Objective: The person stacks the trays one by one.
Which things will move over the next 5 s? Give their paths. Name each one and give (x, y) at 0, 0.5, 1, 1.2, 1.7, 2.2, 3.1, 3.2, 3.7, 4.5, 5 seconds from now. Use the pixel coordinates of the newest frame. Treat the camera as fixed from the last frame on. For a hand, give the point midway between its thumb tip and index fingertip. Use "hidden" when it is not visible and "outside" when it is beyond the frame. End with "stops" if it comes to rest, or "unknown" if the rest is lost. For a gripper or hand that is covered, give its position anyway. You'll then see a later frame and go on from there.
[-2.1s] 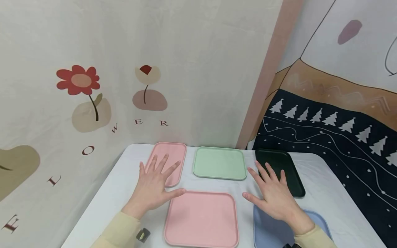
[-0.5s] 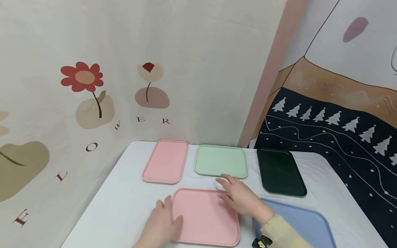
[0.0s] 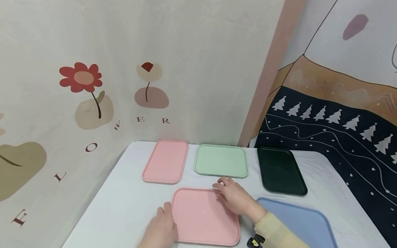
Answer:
pink tray: (205, 216) (205, 217) (205, 216) (205, 216) (203, 215) (201, 211) (203, 208) (203, 207) (206, 204) (212, 207) (214, 208)
left hand: (166, 217) (164, 220) (164, 221) (164, 221) (164, 213) (161, 203) (166, 185) (167, 185) (168, 187) (179, 179) (185, 178)
right hand: (210, 192) (210, 194) (210, 192) (210, 193) (212, 192) (216, 192) (222, 194) (223, 194) (226, 194) (233, 210) (233, 218)

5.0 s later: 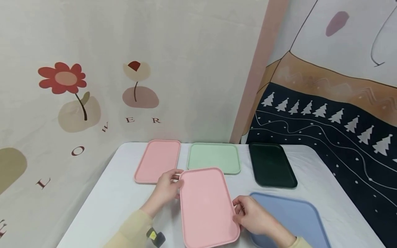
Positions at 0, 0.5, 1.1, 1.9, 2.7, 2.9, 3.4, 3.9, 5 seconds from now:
pink tray: (208, 206) (209, 209) (209, 212) stops
left hand: (178, 178) (182, 178) (185, 180) (186, 183) (186, 183) (186, 183) (185, 184) (184, 184) (195, 183)
right hand: (227, 215) (228, 219) (228, 224) (228, 228) (228, 228) (227, 227) (227, 227) (231, 222) (248, 202)

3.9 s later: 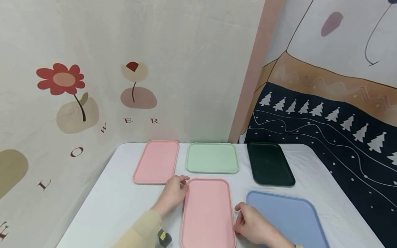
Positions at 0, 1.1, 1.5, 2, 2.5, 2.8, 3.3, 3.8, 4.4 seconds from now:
left hand: (183, 184) (194, 183) (204, 185) (216, 192) (233, 207) (243, 213) (247, 222) (244, 220) (244, 218)
right hand: (230, 220) (246, 200) (254, 196) (264, 194) (275, 191) (280, 193) (286, 197) (287, 200) (289, 200)

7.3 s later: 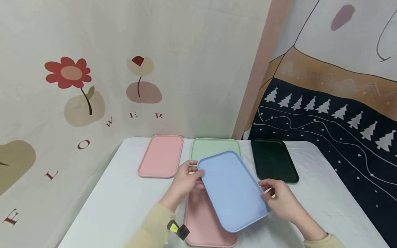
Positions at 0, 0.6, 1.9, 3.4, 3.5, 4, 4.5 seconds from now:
light blue tray: (233, 190) (223, 195) (213, 206) (212, 208) (212, 208) (212, 208) (216, 208)
left hand: (196, 167) (192, 167) (188, 176) (186, 179) stops
right hand: (255, 191) (242, 205) (232, 225) stops

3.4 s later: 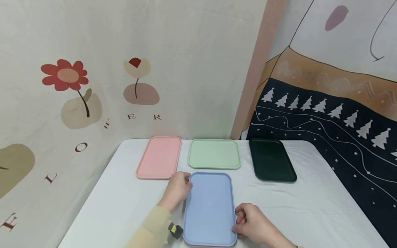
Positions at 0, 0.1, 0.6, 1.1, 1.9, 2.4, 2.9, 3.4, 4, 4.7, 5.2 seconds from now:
left hand: (185, 180) (185, 180) (185, 182) (184, 182) (190, 171) (200, 159) (211, 148) (220, 142) (236, 142) (244, 145) (245, 148)
right hand: (229, 224) (229, 223) (230, 224) (230, 223) (245, 204) (259, 187) (274, 171) (285, 162) (289, 162) (288, 166) (287, 167)

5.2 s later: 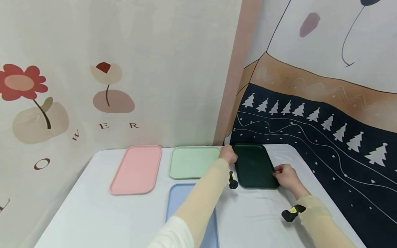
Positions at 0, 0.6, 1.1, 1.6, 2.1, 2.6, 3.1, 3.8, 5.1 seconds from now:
dark green tray: (255, 166) (256, 165) (257, 160) (252, 158) (238, 161) (221, 171) (210, 185) (199, 202) (189, 224)
left hand: (228, 154) (228, 155) (228, 147) (222, 142) (209, 143) (193, 151) (182, 162) (171, 177) (162, 197)
right hand: (271, 172) (271, 171) (273, 167) (268, 165) (255, 168) (240, 175) (230, 190) (221, 209) (212, 232)

